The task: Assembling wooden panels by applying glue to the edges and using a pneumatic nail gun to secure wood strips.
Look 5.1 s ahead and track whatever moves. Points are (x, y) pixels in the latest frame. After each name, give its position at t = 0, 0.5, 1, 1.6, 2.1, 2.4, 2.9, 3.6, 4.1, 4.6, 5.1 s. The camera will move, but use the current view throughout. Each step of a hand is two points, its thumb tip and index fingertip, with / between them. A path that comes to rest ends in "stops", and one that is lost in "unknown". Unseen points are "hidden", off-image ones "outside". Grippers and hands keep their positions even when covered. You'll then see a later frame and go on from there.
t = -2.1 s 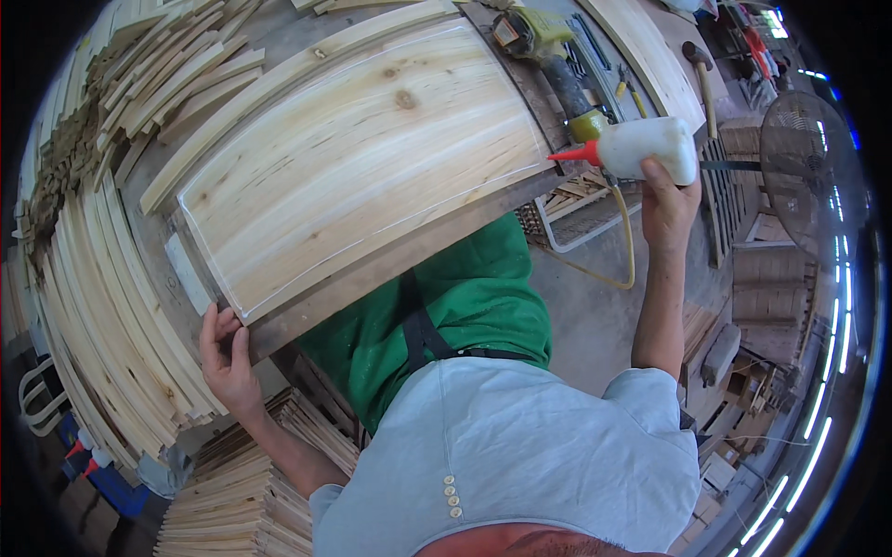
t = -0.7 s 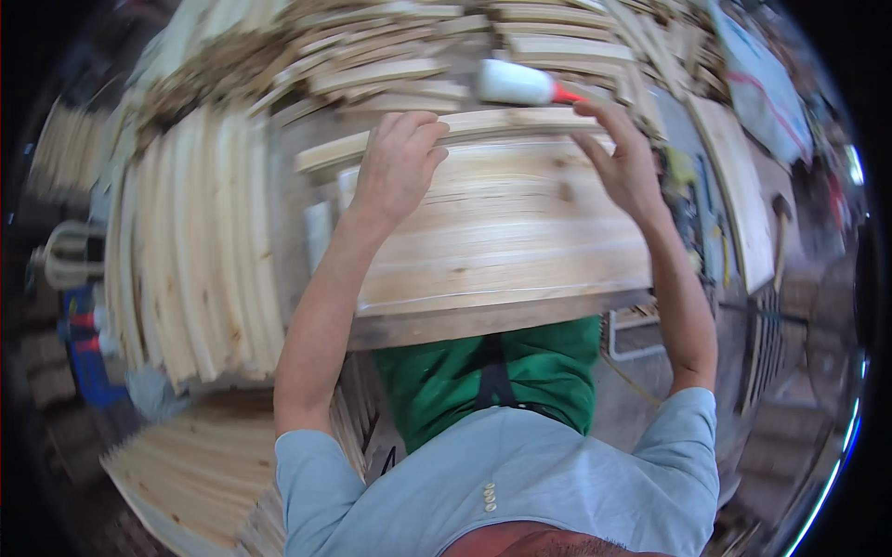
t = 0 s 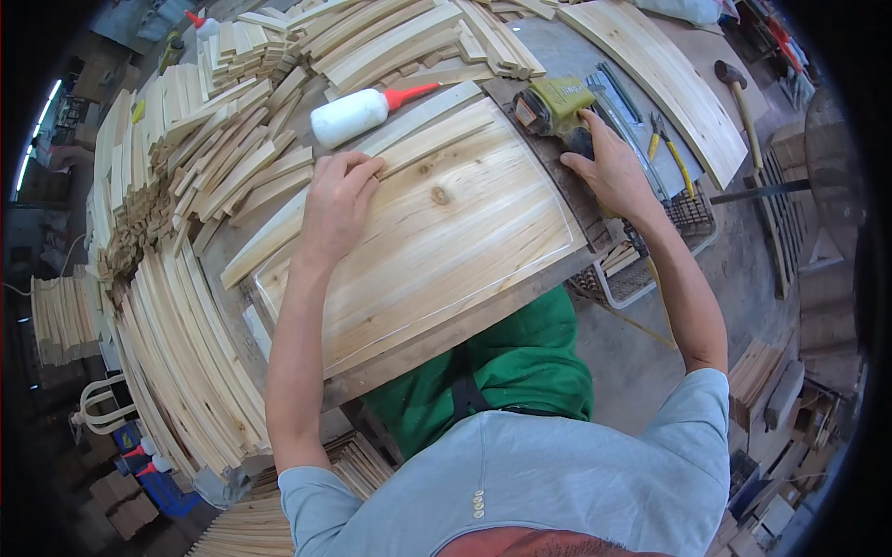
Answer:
olive green pneumatic nail gun: (571, 123) (566, 121) (570, 124) (555, 91) (545, 87) (546, 86) (497, 137) (230, 277) (271, 238) (383, 158) (390, 156)
long pine strip: (360, 174) (358, 174) (362, 175) (364, 179) (364, 181) (362, 181) (352, 194) (345, 182) (339, 199) (351, 190) (348, 189)
left hand: (372, 180)/(378, 160) (387, 172)/(390, 153) (393, 164)/(396, 148) (394, 164)/(396, 150) (391, 165)/(394, 150) (392, 165)/(393, 148) (252, 283)/(246, 274) (258, 276)/(252, 267) (255, 280)/(250, 270) stops
right hand: (569, 153)/(587, 111) (566, 154)/(584, 113) (569, 144)/(589, 104) (543, 89)/(561, 96) (532, 90)/(548, 92) (529, 88)/(548, 90) (497, 144)/(514, 137) (238, 280)/(257, 261) (282, 237)/(303, 219) (391, 159)/(415, 148) (393, 162)/(418, 149)

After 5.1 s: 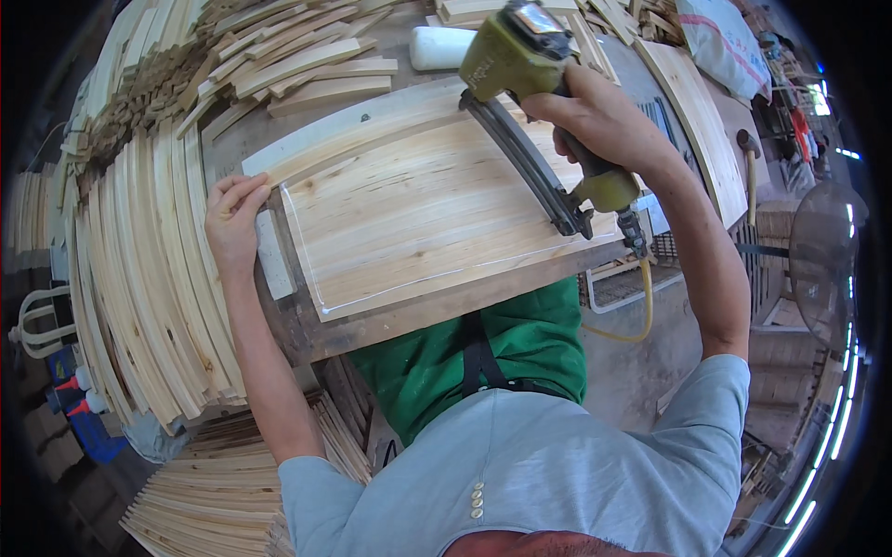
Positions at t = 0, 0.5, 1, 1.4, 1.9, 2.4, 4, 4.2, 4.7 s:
olive green pneumatic nail gun: (541, 95) (675, 137) (675, 164) stops
long pine strip: (404, 121) (423, 122) (424, 115) stops
short pine strip: hidden hidden (322, 60) (313, 64) (290, 198) (292, 250) (300, 248) (300, 250) (313, 241)
left hand: (263, 190)/(261, 176) (258, 193)/(256, 179) (267, 161)/(265, 149) (309, 71)/(316, 55) (297, 179)/(271, 164) (300, 232)/(269, 220) (303, 225)/(272, 214) (306, 233)/(278, 220) (314, 267)/(328, 242)
right hand: (528, 102)/(538, 103) (667, 136)/(669, 141) (672, 162)/(676, 173) stops

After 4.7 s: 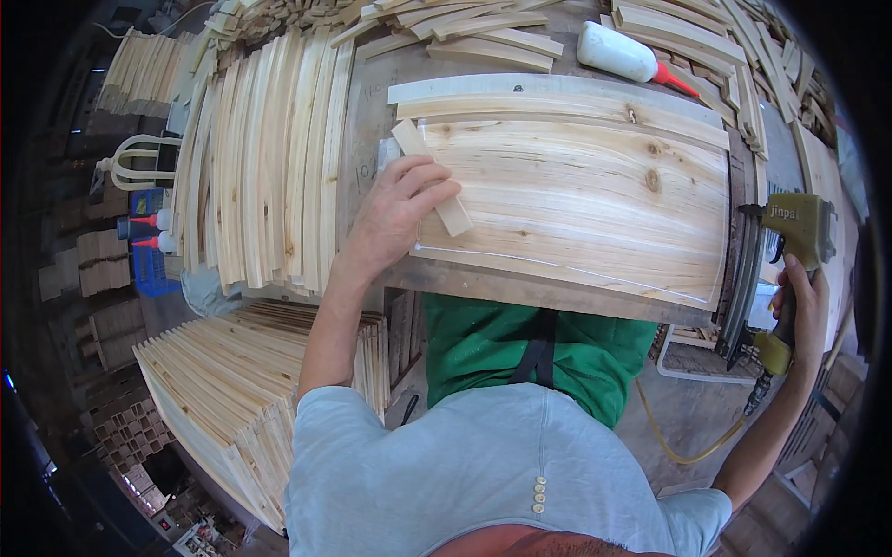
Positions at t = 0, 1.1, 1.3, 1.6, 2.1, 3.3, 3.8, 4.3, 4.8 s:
olive green pneumatic nail gun: (792, 259) (791, 261) (787, 251) (787, 252) (785, 247) (786, 250) (782, 198) (768, 334) (765, 355)
short pine strip: hidden (699, 42) (699, 42) (699, 35) (707, 208) (729, 223) stops
left hand: (425, 203)/(447, 186) (504, 124)/(520, 108) (655, 49)/(663, 37) (671, 33)/(679, 22) (694, 206)/(689, 170) (701, 291)/(721, 221) (703, 292)/(721, 211) (703, 290)/(723, 211) (690, 251)/(702, 208)
right hand: (791, 256)/(787, 272) (785, 261)/(781, 267) (780, 254)/(779, 257) (780, 256)/(778, 267) (780, 249)/(777, 262) (781, 253)/(778, 256) (777, 196)/(773, 208) (761, 341)/(762, 342) (761, 357)/(761, 357)

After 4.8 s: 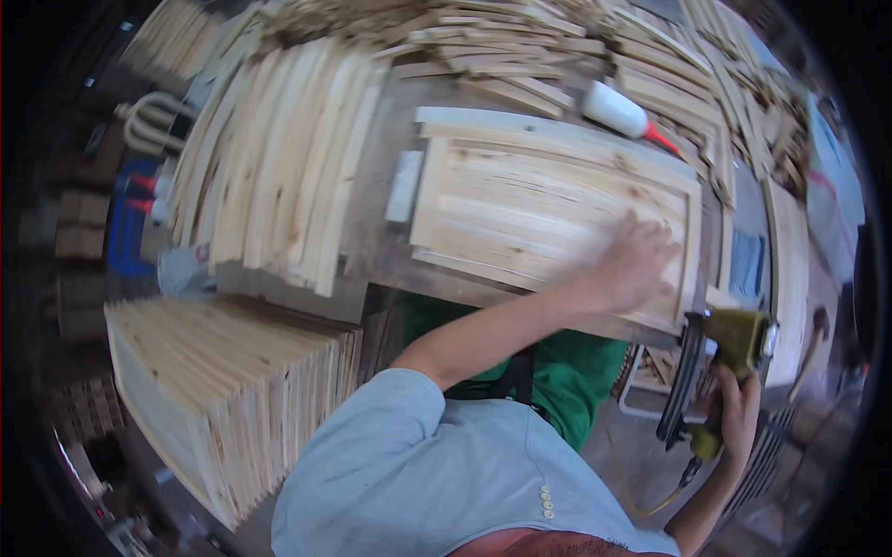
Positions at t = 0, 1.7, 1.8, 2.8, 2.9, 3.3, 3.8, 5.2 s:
olive green pneumatic nail gun: (728, 365) (738, 348) (735, 345) (730, 343) (729, 343) (728, 341) (728, 335) (718, 370)
long pine strip with knot: (348, 174) (486, 151) (486, 148) (400, 168) (402, 173) (421, 175) (506, 272) (549, 293)
left hand: (656, 277)/(667, 239) (504, 145)/(513, 119) (506, 145)/(515, 121) (326, 118)/(330, 111) (328, 133)/(327, 125) (476, 227)/(497, 209) (588, 302)/(614, 291) (640, 327)/(658, 319)
right hand: (723, 366)/(723, 368) (737, 351)/(735, 355) (736, 350)/(734, 353) (726, 346)/(724, 353) (726, 346)/(723, 352) (730, 345)/(727, 351) (723, 339)/(719, 347) (709, 382)/(710, 387)

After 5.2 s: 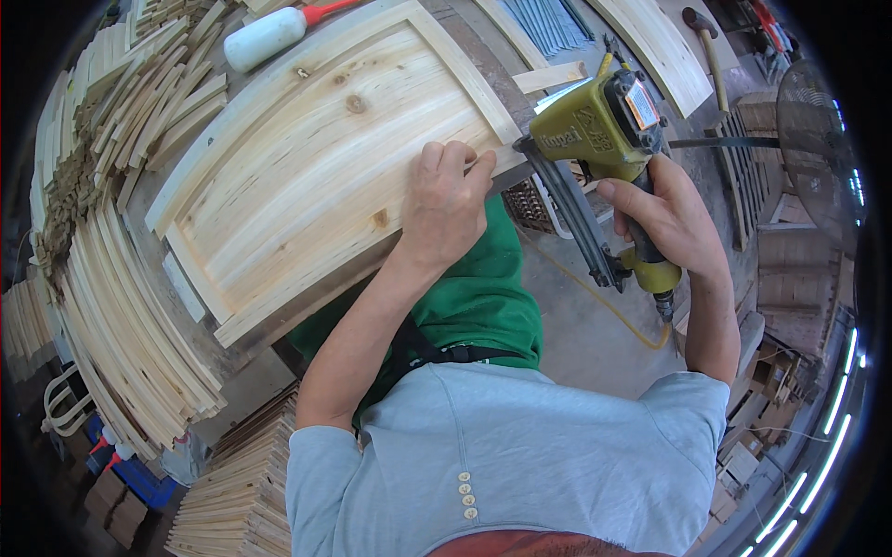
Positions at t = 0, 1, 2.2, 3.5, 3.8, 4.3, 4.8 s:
olive green pneumatic nail gun: (608, 160) (597, 94) (594, 89) (164, 178) (133, 235) (134, 241) (185, 308)
long pine strip with knot: (374, 228) (371, 229) (349, 252) (344, 249) (347, 246) (351, 247) (316, 259)
left hand: (482, 182)/(493, 159) (373, 254)/(353, 192) (302, 314)/(246, 253) (265, 328)/(223, 286) (267, 326)/(224, 283) (266, 322)/(221, 279) (266, 315)/(211, 273)
right hand: (604, 183)/(616, 184) (606, 85)/(604, 105) (606, 79)/(607, 100) (179, 174)/(206, 147) (147, 230)/(168, 201) (147, 236)/(165, 208) (211, 315)/(218, 274)

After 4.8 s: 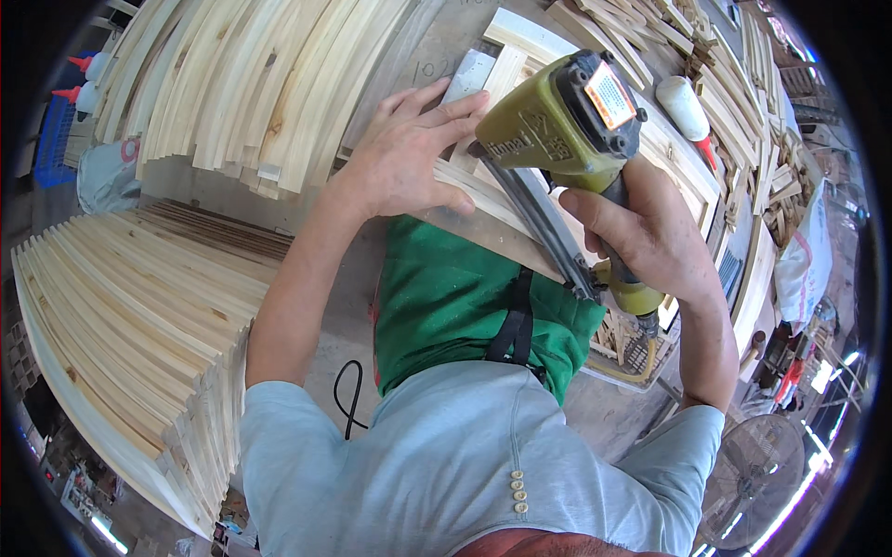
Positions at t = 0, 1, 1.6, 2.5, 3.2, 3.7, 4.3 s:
olive green pneumatic nail gun: (578, 164) (640, 288) (673, 347) (728, 341) (725, 279) (724, 293) (724, 293)
wide knotted pine panel: (655, 160) (655, 160) (655, 160) (655, 160) (655, 160) (675, 243) (496, 171)
long pine strip: (537, 49) (537, 49) (537, 49) (537, 49) (537, 49) (685, 154) outside
short pine strip: (491, 97) (491, 97) (491, 97) (491, 97) (491, 97) (507, 111) hidden
short pine strip: (707, 223) (707, 223) (707, 223) (707, 223) (707, 223) (737, 264) (675, 375)
long pine strip with knot: (505, 212) (534, 225) (550, 246) (574, 255) (574, 255) (579, 259) (338, 234)
left hand: (463, 203)/(478, 117) (447, 198)/(482, 114) (432, 199)/(472, 112) unknown
right hand: (573, 199)/(581, 177) (630, 315)/(633, 302) (661, 366)/(663, 358) (720, 345)/(718, 343) (708, 274)/(725, 276) (695, 261)/(706, 255) (735, 205)/(734, 159)

